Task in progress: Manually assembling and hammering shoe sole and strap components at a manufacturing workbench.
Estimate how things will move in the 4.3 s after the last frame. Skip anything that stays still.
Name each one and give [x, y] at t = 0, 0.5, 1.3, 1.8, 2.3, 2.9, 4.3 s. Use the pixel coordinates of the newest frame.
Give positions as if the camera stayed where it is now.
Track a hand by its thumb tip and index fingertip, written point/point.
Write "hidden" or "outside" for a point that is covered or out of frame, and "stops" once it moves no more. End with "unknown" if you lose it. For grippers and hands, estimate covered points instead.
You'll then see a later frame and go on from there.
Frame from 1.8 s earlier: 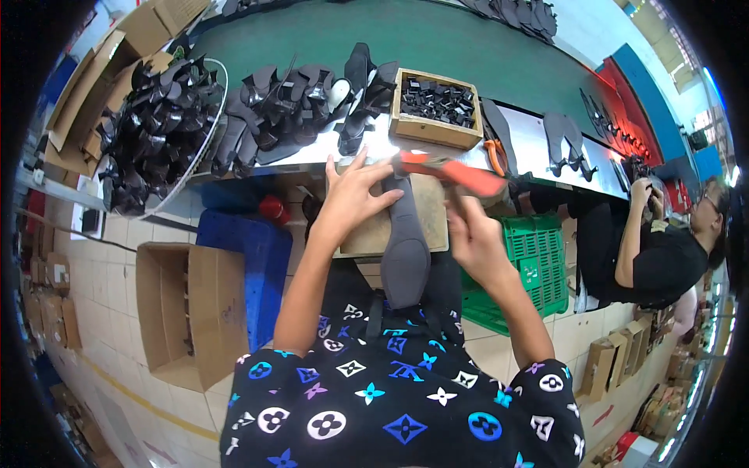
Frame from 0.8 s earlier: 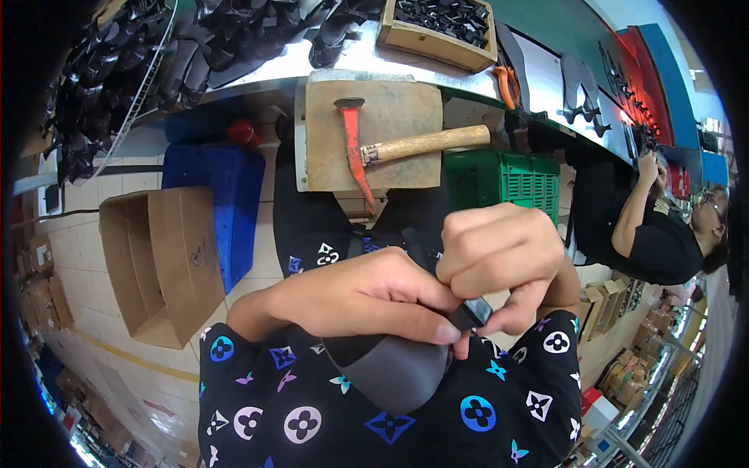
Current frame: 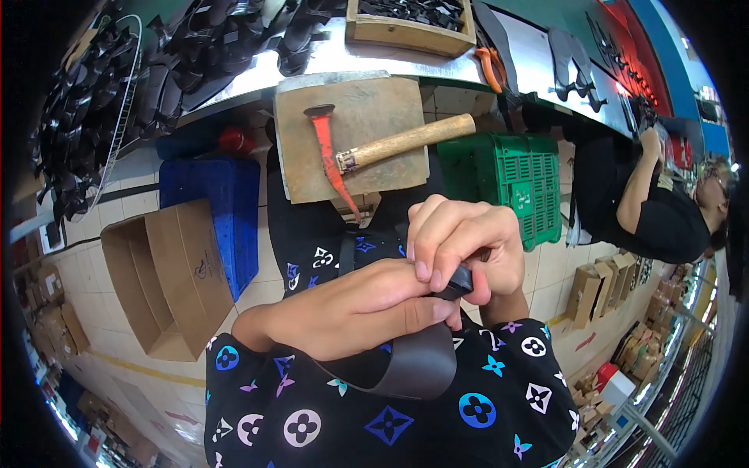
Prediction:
red-headed hammer with wooden handle: [374, 151] [374, 151] [374, 151] [374, 151] [374, 151] [374, 151] [580, 203]
black high-heeled shoe sole: [419, 356] [417, 366] [423, 359] [427, 355] [539, 206] [558, 224] [558, 224]
black high-heeled shoe sole: [562, 61] [562, 61] [562, 61] [562, 61] [562, 61] [559, 47] [349, 159]
left hand: [450, 307]/[455, 322] [446, 314]/[451, 336] [447, 310]/[453, 327] [448, 301]/[447, 319] [515, 159]/[510, 99] [555, 86]/[548, 72] outside
right hand: [485, 309]/[431, 282] [486, 319]/[437, 287] [532, 312]/[435, 261] [475, 304]/[421, 231] [536, 208]/[532, 197] [494, 199]/[508, 193] [533, 187]/[533, 187]

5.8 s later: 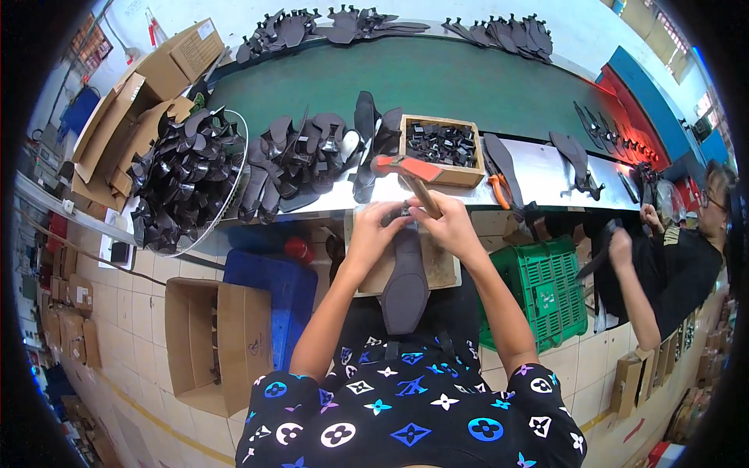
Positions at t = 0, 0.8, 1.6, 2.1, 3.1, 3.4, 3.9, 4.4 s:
red-headed hammer with wooden handle: [413, 178] [401, 203] [416, 188] [415, 185] [469, 230] [457, 217] [471, 214] [406, 257]
black high-heeled shoe sole: [406, 273] [407, 276] [405, 275] [406, 275] [407, 276] [405, 276] [412, 300] [433, 381]
small black heel tip: [406, 208] hidden [405, 211] [406, 212] [408, 215] [404, 216] [408, 245] [438, 319]
left hand: [406, 219]/[402, 203] [405, 220]/[402, 205] [408, 223]/[405, 207] [411, 225]/[406, 209] [408, 230]/[399, 199] [409, 238]/[393, 185] [409, 265]/[412, 254] [433, 340]/[450, 348]
right hand: [414, 211]/[415, 200] [415, 221]/[415, 208] [418, 220]/[417, 208] [421, 216]/[418, 205] [463, 267]/[467, 240] [465, 260]/[468, 243] [463, 248]/[467, 223] [453, 306]/[416, 314]

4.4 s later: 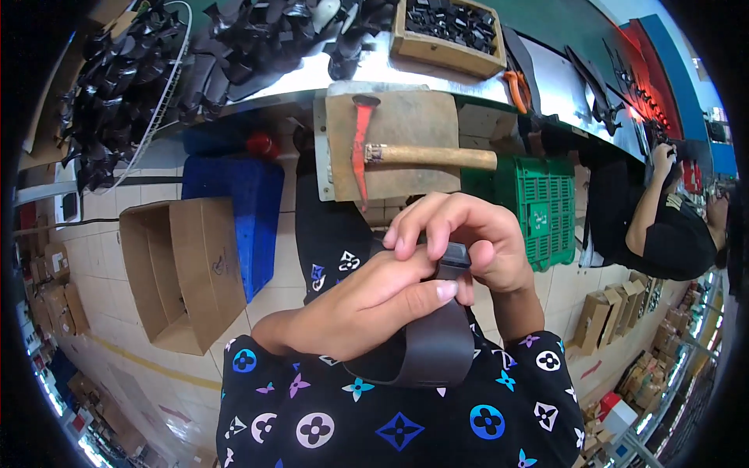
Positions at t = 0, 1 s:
black high-heeled shoe sole: [438, 333] [599, 86]
small black heel tip: [455, 254] [619, 127]
left hand: [446, 286]/[462, 291] [212, 20]/[190, 26]
right hand: [488, 242]/[422, 243] [615, 114]/[624, 120]

